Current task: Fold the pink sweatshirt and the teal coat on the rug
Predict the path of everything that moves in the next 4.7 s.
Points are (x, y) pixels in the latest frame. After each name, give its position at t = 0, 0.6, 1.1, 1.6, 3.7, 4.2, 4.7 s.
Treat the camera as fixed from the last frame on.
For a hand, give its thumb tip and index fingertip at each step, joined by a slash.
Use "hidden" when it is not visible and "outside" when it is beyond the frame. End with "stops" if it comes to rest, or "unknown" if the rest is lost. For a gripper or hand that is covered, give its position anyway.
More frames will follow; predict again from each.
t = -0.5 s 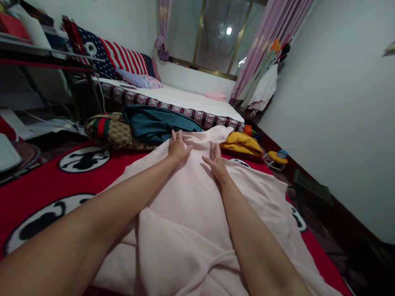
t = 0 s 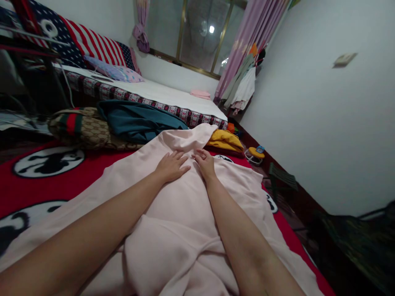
pink sweatshirt: (182, 210) (195, 207) (193, 202) (181, 205) (189, 196) (191, 201) (187, 212)
left hand: (190, 166)/(189, 157) (190, 166)/(188, 157) (190, 167)/(187, 156) (183, 160)/(177, 148) unknown
right hand: (194, 155)/(194, 150) (243, 170)/(247, 170) (237, 160)/(236, 158) (190, 167)/(189, 158) (280, 254)/(279, 244) (287, 233)/(283, 219) (300, 262)/(291, 249)

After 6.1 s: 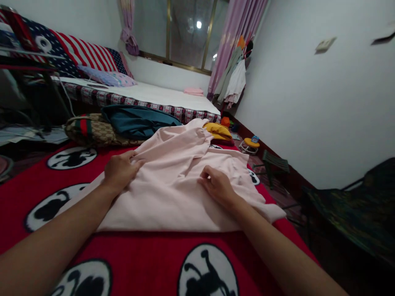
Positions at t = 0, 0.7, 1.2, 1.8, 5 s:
pink sweatshirt: (176, 181) (179, 184) (186, 185) (187, 182) (180, 191)
left hand: (145, 160)/(139, 156) (146, 162)/(144, 159) (186, 144)/(183, 143) (177, 201)/(185, 196) (91, 220)/(98, 212)
right hand: (200, 181)/(202, 182) (207, 167)/(207, 168) (207, 162)/(207, 165) (227, 155)/(225, 155) (250, 217)/(243, 205)

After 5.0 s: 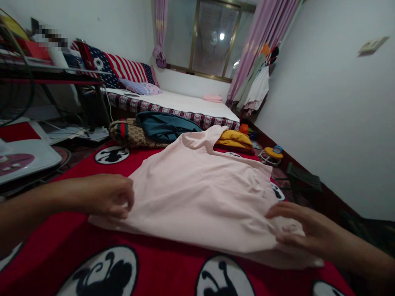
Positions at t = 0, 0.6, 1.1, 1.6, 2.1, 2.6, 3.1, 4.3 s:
pink sweatshirt: (201, 196) (201, 192) (208, 194) (210, 195) (212, 197) (206, 199) (216, 201) (200, 203)
left hand: (126, 210)/(130, 204) (193, 148)/(197, 143) (200, 135)/(201, 133) (214, 139)/(212, 138) (211, 153)/(207, 153) (176, 180)/(181, 176) (161, 160)/(162, 151) unknown
right hand: (275, 236)/(267, 220) (204, 177)/(203, 179) (206, 177)/(204, 180) (206, 177)/(204, 180) (237, 161)/(229, 162) (216, 168)/(217, 168) (186, 197)/(177, 201) (269, 170)/(263, 165)

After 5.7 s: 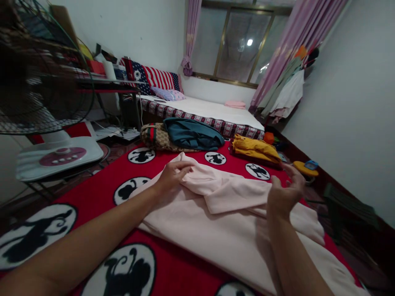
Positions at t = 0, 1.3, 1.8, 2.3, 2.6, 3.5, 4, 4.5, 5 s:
left hand: (188, 168)/(194, 167) (187, 189)/(197, 187) (200, 186)/(198, 188) (210, 186)/(199, 185) (204, 163)/(199, 161) (196, 172)/(197, 169) (217, 199)/(220, 185) (175, 169)/(175, 167) (209, 181)/(210, 173)
right hand: (272, 176)/(279, 166) (254, 189)/(254, 182) (257, 193)/(263, 192) (258, 193)/(265, 181) (306, 174)/(312, 165) (260, 195)/(261, 190) (241, 188)/(239, 186) (240, 190)/(238, 190) (242, 191)/(239, 190)

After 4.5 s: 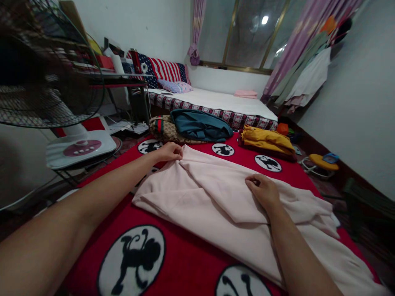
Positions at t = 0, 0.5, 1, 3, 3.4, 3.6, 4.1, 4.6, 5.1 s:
pink sweatshirt: (231, 206) (229, 206) (227, 206) (242, 207) (221, 185) (183, 184) (182, 185) (187, 178) (196, 184)
left hand: (182, 159)/(183, 158) (216, 172)/(217, 164) (216, 176)/(217, 165) (225, 192)/(230, 182) (186, 126)/(202, 131) (159, 112)/(175, 121) (187, 155)/(193, 146) (195, 204)/(205, 199) (233, 242)/(238, 229)
right hand: (249, 181)/(247, 181) (251, 182)/(248, 181) (259, 198)/(255, 188) (312, 214)/(311, 205) (242, 126)/(240, 129) (216, 126)/(210, 132) (225, 170)/(228, 163) (221, 160)/(226, 147) (227, 165)/(229, 156)

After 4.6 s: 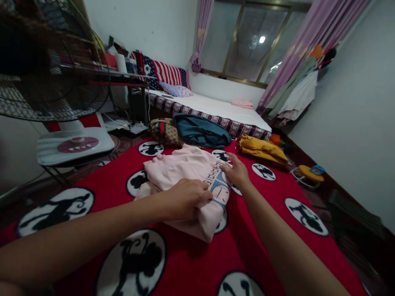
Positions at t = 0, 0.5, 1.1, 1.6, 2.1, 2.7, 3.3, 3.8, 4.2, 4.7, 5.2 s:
pink sweatshirt: (188, 183) (196, 188) (201, 194) (203, 193) (229, 173) (237, 189) (239, 197) (239, 194) (237, 192) (233, 196) (240, 195)
left hand: (198, 209)/(207, 204) (235, 248)/(239, 235) (159, 220)/(190, 199) (160, 194)/(177, 190) (212, 115)/(212, 121) (212, 182)/(210, 171) (212, 201)/(196, 210) (211, 162)/(212, 152) (208, 158)/(213, 157) (226, 172)/(225, 160) (219, 178)/(219, 166)
right hand: (221, 166)/(226, 153) (227, 171)/(229, 163) (251, 185)/(242, 174) (225, 200)/(217, 192) (278, 162)/(275, 165) (229, 209)/(230, 188) (252, 210)/(243, 209) (229, 200)/(226, 199) (234, 193)/(230, 188) (238, 180)/(242, 170) (223, 222)/(210, 211)

